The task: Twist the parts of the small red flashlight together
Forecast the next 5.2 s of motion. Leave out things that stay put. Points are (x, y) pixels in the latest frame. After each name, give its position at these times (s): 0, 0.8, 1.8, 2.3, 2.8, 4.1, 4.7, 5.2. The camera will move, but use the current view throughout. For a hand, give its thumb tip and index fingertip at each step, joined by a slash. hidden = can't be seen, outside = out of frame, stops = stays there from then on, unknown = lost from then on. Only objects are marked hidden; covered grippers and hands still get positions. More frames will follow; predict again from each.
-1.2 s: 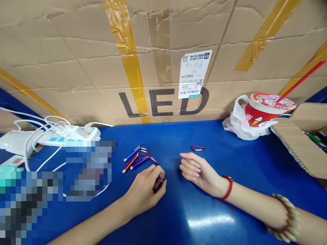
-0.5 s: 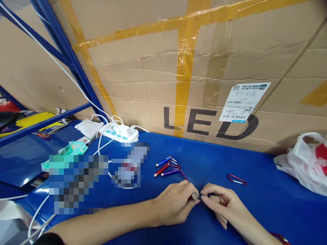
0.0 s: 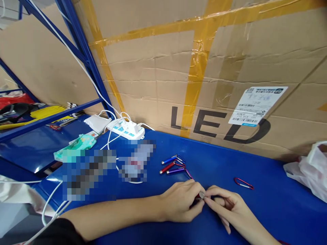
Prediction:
small flashlight end cap: (205, 196) hidden (206, 196) (210, 186) (209, 192) (209, 196) (208, 198) (209, 202)
left hand: (201, 202)/(203, 201) (202, 199)/(204, 207) (200, 196)/(201, 202) (203, 194)/(202, 201) (209, 202)/(202, 203) (208, 199)/(203, 202) (210, 201)/(205, 204) (214, 204)/(210, 204)
right hand: (203, 198)/(199, 198) (204, 195)/(201, 195) (207, 194)/(203, 192) (212, 184)/(201, 180) (208, 190)/(200, 188) (209, 192)/(202, 195) (208, 196)/(205, 198) (206, 201)/(210, 202)

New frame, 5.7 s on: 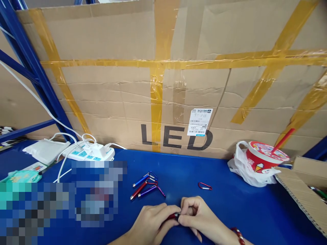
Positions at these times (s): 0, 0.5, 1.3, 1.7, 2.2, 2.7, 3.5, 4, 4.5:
small flashlight end cap: (177, 216) (177, 215) (176, 214) (176, 215) (176, 215) (176, 215) (176, 215) (175, 210) (173, 212)
left hand: (178, 219)/(181, 213) (176, 218)/(180, 212) (175, 217)/(178, 217) (178, 215)/(178, 220) (178, 216)/(179, 217) (179, 218)/(178, 214) (179, 217)/(178, 217) (172, 214)/(175, 209) (172, 216)/(173, 208)
right hand: (175, 222)/(183, 220) (175, 220)/(183, 219) (177, 211)/(183, 217) (176, 210)/(183, 218) (177, 210)/(182, 217) (176, 207)/(181, 216) (175, 211)/(180, 219) (174, 206)/(183, 220) (172, 214)/(175, 223)

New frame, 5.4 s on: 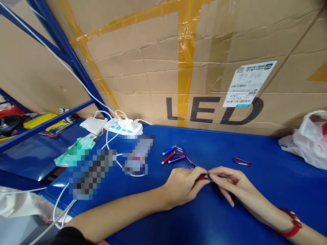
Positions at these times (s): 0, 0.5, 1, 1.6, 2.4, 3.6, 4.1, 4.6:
small red flashlight body: (201, 177) (202, 175) (201, 176) (203, 182) (199, 180) (205, 183) (205, 181) (204, 180)
small flashlight end cap: (208, 176) (208, 175) (208, 177) (208, 183) (208, 180) (209, 183) (209, 180) (211, 181)
left hand: (209, 180)/(206, 176) (209, 177)/(206, 174) (210, 178)/(206, 176) (211, 185)/(207, 184) (208, 180)/(207, 184) (206, 184)/(205, 186) (205, 183)/(207, 183) (209, 183)/(213, 179)
right hand: (209, 175)/(203, 175) (210, 176)/(203, 175) (209, 177)/(201, 176) (209, 182)/(212, 188) (212, 182)/(207, 186) (211, 186)/(212, 190) (209, 182)/(210, 184) (209, 179)/(212, 181)

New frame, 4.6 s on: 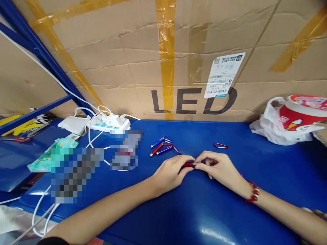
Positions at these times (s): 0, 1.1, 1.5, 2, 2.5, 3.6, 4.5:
left hand: (192, 167)/(196, 163) (192, 167)/(193, 167) (193, 171)/(192, 172) (194, 170)/(199, 165) (195, 168)/(191, 174) (191, 164)/(193, 165) (192, 164)/(195, 163)
right hand: (192, 163)/(195, 165) (193, 161)/(196, 163) (194, 165)/(198, 167) (195, 168)/(198, 169) (193, 167)/(197, 172) (190, 163)/(193, 165) (203, 148)/(201, 162)

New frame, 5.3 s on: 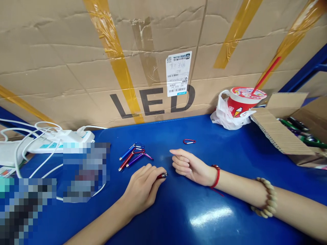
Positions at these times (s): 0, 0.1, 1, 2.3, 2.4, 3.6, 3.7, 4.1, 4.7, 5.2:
small red flashlight body: (160, 177) (160, 176) (158, 175) (158, 172) (159, 172) (157, 169) (157, 168) (158, 172) (160, 172) (161, 175)
small flashlight end cap: (165, 175) (164, 175) (161, 174) (160, 171) (160, 172) (160, 167) (161, 167) (162, 171) (164, 170) (165, 173)
left hand: (163, 176)/(166, 176) (162, 176)/(166, 175) (158, 175)/(163, 176) (161, 174)/(161, 171) (161, 175)/(161, 172) (160, 171)/(160, 169) (159, 171)/(160, 169) (159, 173)/(163, 172) (160, 175)/(164, 173) (160, 176)/(167, 168)
right hand: (171, 150)/(189, 161) (171, 150)/(189, 161) (158, 181)/(165, 182) (159, 176)/(164, 173) (159, 177)/(164, 175) (160, 170)/(162, 168) (161, 170)/(162, 169) (161, 172)/(164, 175) (163, 170)/(166, 173) (162, 172)/(170, 178)

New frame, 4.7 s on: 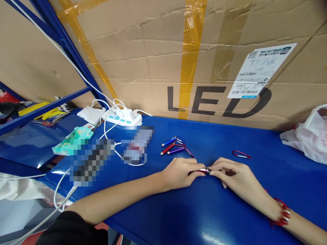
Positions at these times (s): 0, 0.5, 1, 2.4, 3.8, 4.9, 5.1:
left hand: (204, 173)/(206, 173) (203, 174)/(212, 170) (204, 171)/(209, 171) (204, 171)/(209, 171) (206, 170)/(214, 170) (203, 174)/(206, 173) (203, 172)/(204, 171)
right hand: (208, 170)/(208, 175) (207, 171)/(212, 181) (207, 170)/(211, 179) (212, 171)/(207, 167) (210, 167)/(206, 165) (206, 172)/(208, 174) (207, 171)/(206, 172)

